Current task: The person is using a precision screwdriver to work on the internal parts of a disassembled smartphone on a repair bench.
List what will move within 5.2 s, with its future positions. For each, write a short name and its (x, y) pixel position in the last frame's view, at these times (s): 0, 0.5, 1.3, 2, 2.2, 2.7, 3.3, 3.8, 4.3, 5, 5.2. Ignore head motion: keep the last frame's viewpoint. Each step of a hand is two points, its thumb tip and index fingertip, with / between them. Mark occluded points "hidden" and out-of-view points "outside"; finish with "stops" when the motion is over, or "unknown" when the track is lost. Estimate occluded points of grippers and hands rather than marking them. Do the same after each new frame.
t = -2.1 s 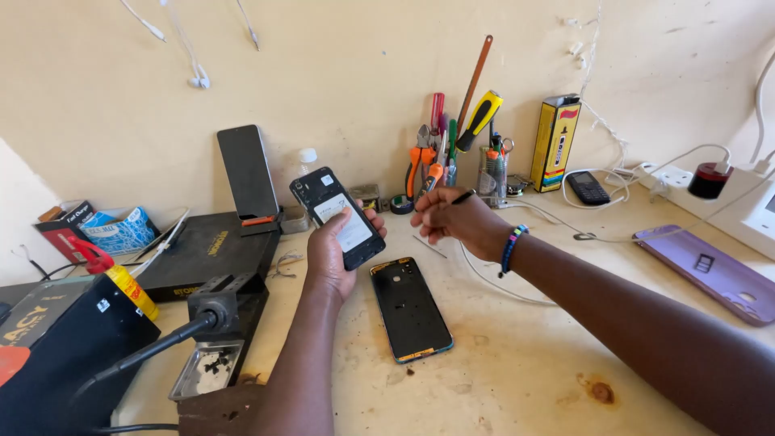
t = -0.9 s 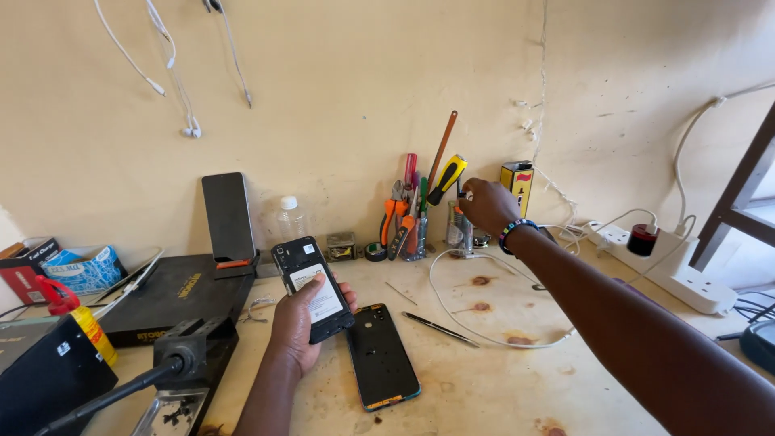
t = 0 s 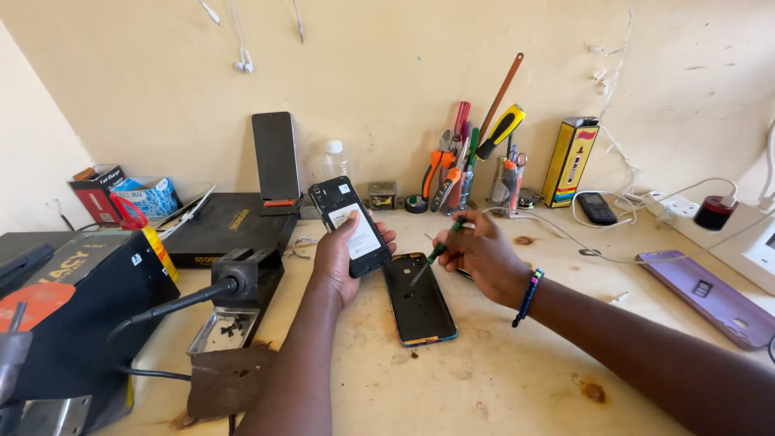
green precision screwdriver: (437, 251) (447, 255) (442, 248) (427, 244) (427, 244) (425, 246) (412, 248) (407, 241) stops
left hand: (359, 213)/(373, 214) (358, 211)/(371, 211) (359, 212)/(372, 211) (358, 212)/(372, 210) (359, 212)/(372, 211) (359, 212)/(372, 211) (356, 211)/(367, 210) (343, 203)/(355, 200) stops
right hand: (442, 236)/(453, 217) (446, 244)/(462, 220) (448, 235)/(462, 216) (440, 237)/(449, 230) (439, 238)/(447, 231) (436, 240)/(444, 232) (419, 240)/(422, 236) (414, 242)/(414, 230) (416, 245)/(418, 236) (414, 243)/(408, 219) (416, 233)/(411, 229)

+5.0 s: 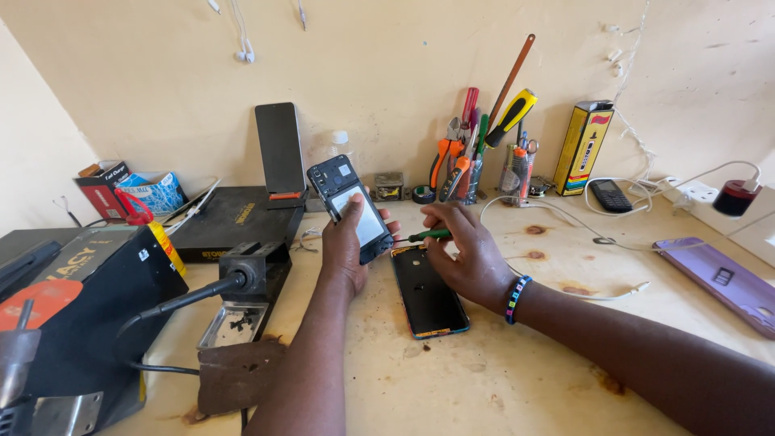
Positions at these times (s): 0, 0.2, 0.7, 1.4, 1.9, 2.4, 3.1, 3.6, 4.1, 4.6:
green precision screwdriver: (423, 235) (422, 236) (418, 240) (419, 238) (421, 235) (420, 237) (440, 236) (452, 245) (445, 237) (438, 222)
right hand: (429, 234)/(423, 210) (431, 224)/(426, 220) (422, 229)/(420, 220) (427, 225)/(426, 212) (426, 235)/(422, 212) (430, 233)/(431, 218) (445, 223)/(452, 195) (456, 230)/(459, 207) (453, 224)/(458, 205) (452, 215)/(461, 205)

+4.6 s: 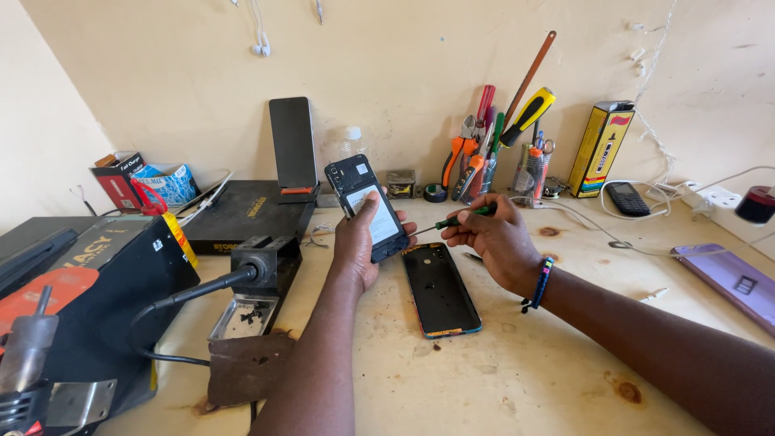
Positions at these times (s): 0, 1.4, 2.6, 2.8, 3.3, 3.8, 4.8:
green precision screwdriver: (449, 222) (451, 212) (450, 213) (450, 214) (451, 213) (442, 225) (434, 234)
left hand: (378, 195)/(388, 194) (410, 224)/(405, 207) (410, 223)/(403, 209) (410, 222)/(403, 209) (399, 206)/(398, 206) (392, 202)/(393, 196) (392, 203)/(394, 196)
right hand: (464, 215)/(473, 205) (466, 207)/(478, 199) (464, 207)/(477, 198) (464, 207)/(476, 199) (464, 206)/(476, 198) (449, 224)/(458, 213) (440, 237)/(444, 230)

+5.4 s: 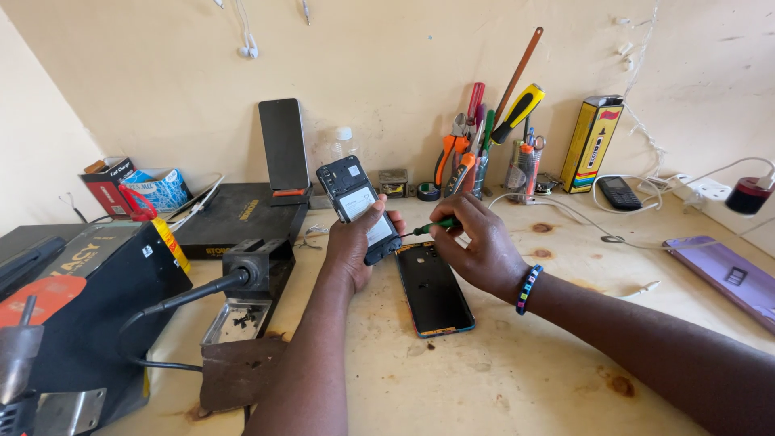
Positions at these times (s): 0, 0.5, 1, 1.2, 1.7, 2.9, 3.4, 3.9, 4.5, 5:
green precision screwdriver: (427, 228) (418, 233) (426, 228) (422, 230) (422, 232) (419, 232) (436, 220) (456, 250) (429, 229) (418, 241)
left hand: (383, 203)/(386, 197) (379, 201)/(383, 195) (378, 201)/(381, 196) (377, 202)/(380, 195) (380, 202)/(383, 197) (380, 202)/(383, 197) (379, 202)/(384, 196) (379, 200)/(383, 195) (374, 197)/(385, 196) (366, 197)/(382, 196)
right hand: (430, 227)/(433, 217) (427, 223)/(418, 218) (428, 225)/(422, 208) (431, 224)/(424, 205) (430, 216)/(422, 214) (428, 221)/(423, 208) (443, 215)/(455, 185) (459, 232)/(459, 205) (436, 226)/(449, 210) (420, 248)/(420, 233)

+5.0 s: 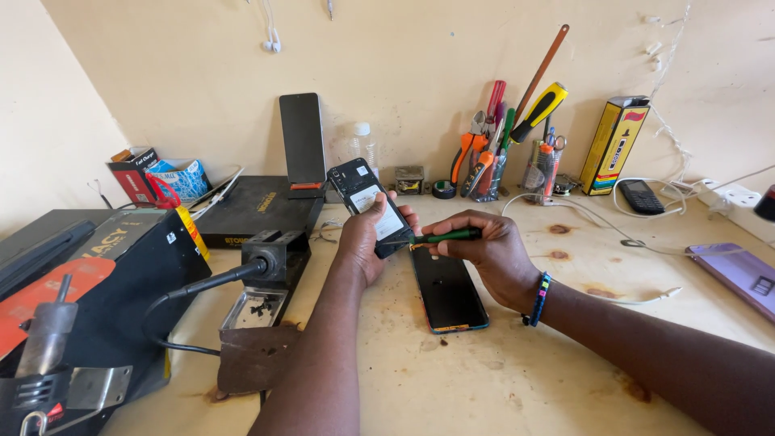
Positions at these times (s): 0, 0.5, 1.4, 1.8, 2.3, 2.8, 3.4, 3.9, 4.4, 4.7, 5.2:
green precision screwdriver: (432, 239) (434, 238) (433, 246) (433, 246) (448, 217) (448, 216) (455, 207) (454, 211) stops
left hand: (381, 194)/(398, 193) (382, 193)/(397, 193) (383, 193)/(396, 193) (383, 193)/(396, 193) (399, 210)/(399, 197) (411, 216)/(406, 199) (421, 223)/(411, 200) stops
right hand: (434, 245)/(435, 231) (432, 244)/(436, 232) (426, 256)/(430, 243) (429, 256)/(432, 246) (447, 229)/(451, 220) (449, 222)/(453, 214) (459, 206)/(470, 193) (459, 206)/(469, 198) (461, 205)/(471, 197) (462, 205)/(472, 196) (460, 211)/(470, 197)

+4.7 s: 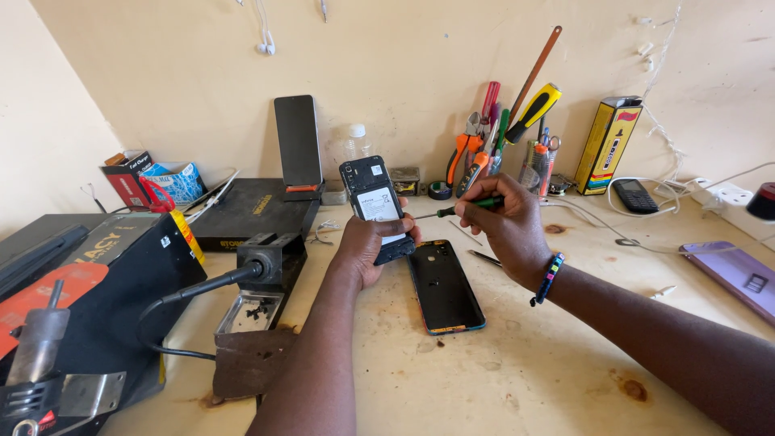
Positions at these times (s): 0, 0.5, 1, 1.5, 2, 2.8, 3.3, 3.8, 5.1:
opened black smartphone with white battery label: (377, 210) (378, 209) (377, 209) (371, 209) (362, 206) stops
green precision screwdriver: (452, 211) (451, 214) (452, 212) (452, 210) (431, 240) (426, 246) (423, 247) (416, 239) (424, 235)
left hand: (418, 226)/(408, 201) (418, 225)/(409, 202) (416, 225)/(408, 202) (400, 197)/(401, 199) (375, 191)/(381, 188) stops
right hand: (458, 206)/(467, 197) (456, 212)/(466, 198) (458, 208)/(468, 197) (459, 206)/(468, 196) (429, 241)/(432, 226) (425, 246)/(424, 238) (419, 247)/(421, 240) (405, 238)/(397, 233) (413, 235)/(408, 233)

